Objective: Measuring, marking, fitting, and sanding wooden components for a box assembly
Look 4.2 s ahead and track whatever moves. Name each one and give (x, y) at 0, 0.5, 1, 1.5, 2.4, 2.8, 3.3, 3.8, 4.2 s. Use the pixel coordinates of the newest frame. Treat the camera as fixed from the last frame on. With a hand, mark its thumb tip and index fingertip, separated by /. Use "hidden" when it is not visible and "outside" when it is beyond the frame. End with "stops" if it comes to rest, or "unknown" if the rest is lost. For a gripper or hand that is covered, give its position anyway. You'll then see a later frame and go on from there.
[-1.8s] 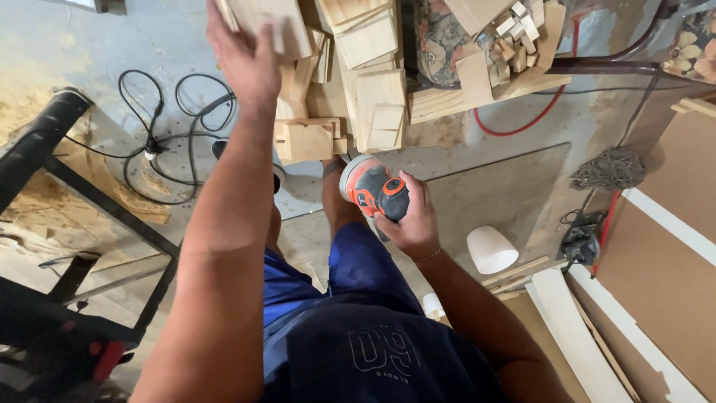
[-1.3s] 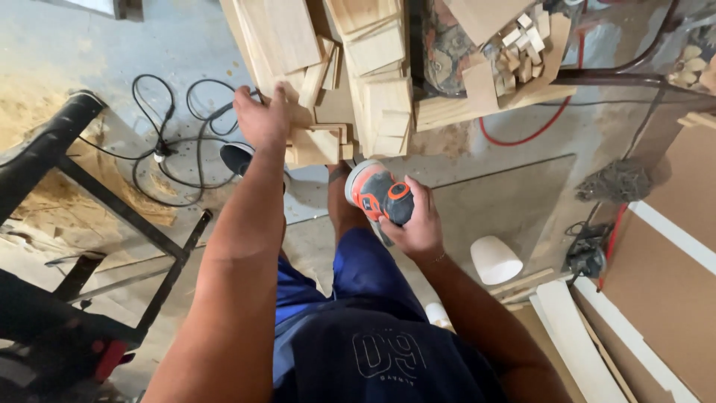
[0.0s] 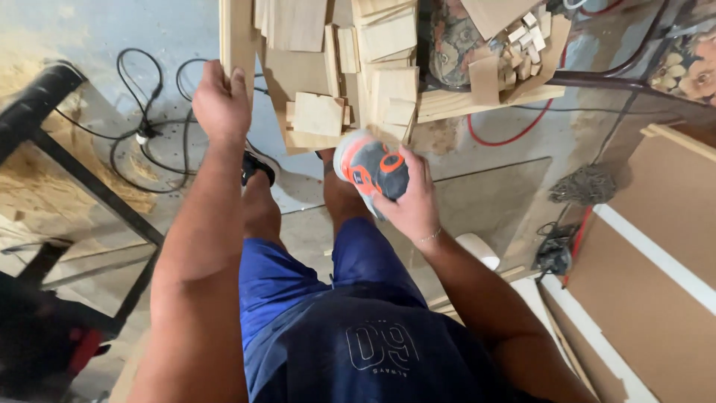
orange and black sander: (373, 168) (248, 24) (169, 153) (233, 239) hidden hidden hidden hidden hidden
wide pine plank: (237, 39) (165, 82) (86, 283) outside outside outside outside outside outside
open rectangular wooden frame: hidden hidden outside outside outside outside outside outside (67, 358)
left hand: (235, 72)/(223, 90) (199, 118)/(197, 125) (180, 266)/(180, 256) outside outside outside outside outside outside
right hand: (378, 193)/(402, 150) (284, 27)/outside (261, 134)/(229, 91) (169, 284)/(166, 270) outside outside outside outside outside

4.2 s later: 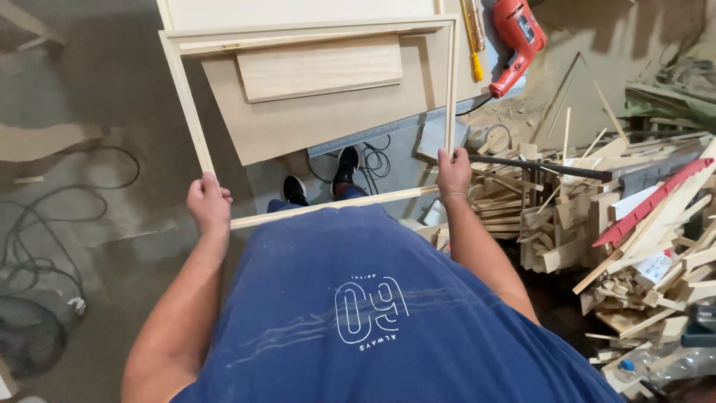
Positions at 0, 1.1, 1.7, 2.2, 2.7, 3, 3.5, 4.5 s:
open rectangular wooden frame: (324, 120) (321, 157) (328, 150) (328, 151) (329, 153) (331, 149) (339, 149) (330, 134)
shallow wooden box with white panel and hinges: (302, 11) (297, 15) (296, 17) (296, 19) (290, 18) (312, 18) (320, 6) (307, 29)
left hand: (208, 174)/(218, 184) (221, 201)/(234, 214) (225, 203)/(238, 217) (226, 203)/(239, 216) (228, 205)/(241, 221) (230, 203)/(244, 222) (239, 205)/(253, 222) (226, 186)/(240, 197)
right hand: (441, 150)/(446, 157) (414, 20)/(417, 37) (405, 36)/(403, 36) (406, 38)/(406, 34) (370, 8)/(369, 13) (247, 59)/(246, 45) (237, 52)/(232, 51) (444, 89)/(459, 76)

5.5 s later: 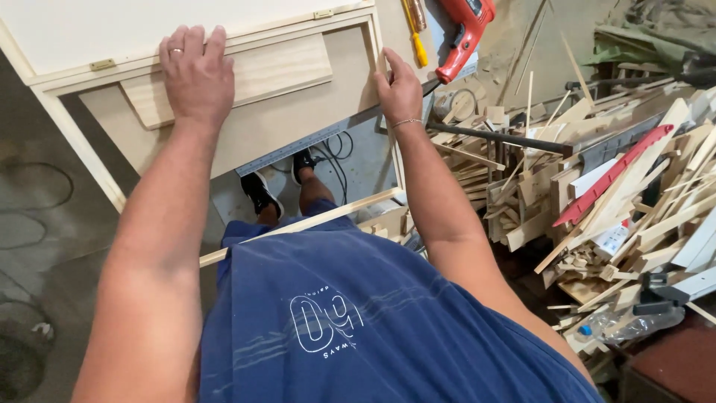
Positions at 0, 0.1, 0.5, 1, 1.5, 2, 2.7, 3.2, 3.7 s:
left hand: (228, 59)/(219, 29) (217, 51)/(221, 30) (218, 47)/(225, 36) (218, 46)/(225, 36) (217, 53)/(224, 37) (214, 50)/(223, 37) stops
right hand: (380, 72)/(385, 48) (379, 73)/(386, 48) (379, 70)/(385, 49) (378, 70)/(384, 52) (319, 26)/(324, 19) (333, 36)/(326, 21) (323, 49)/(327, 20) (320, 52)/(333, 23) (320, 51)/(330, 25)

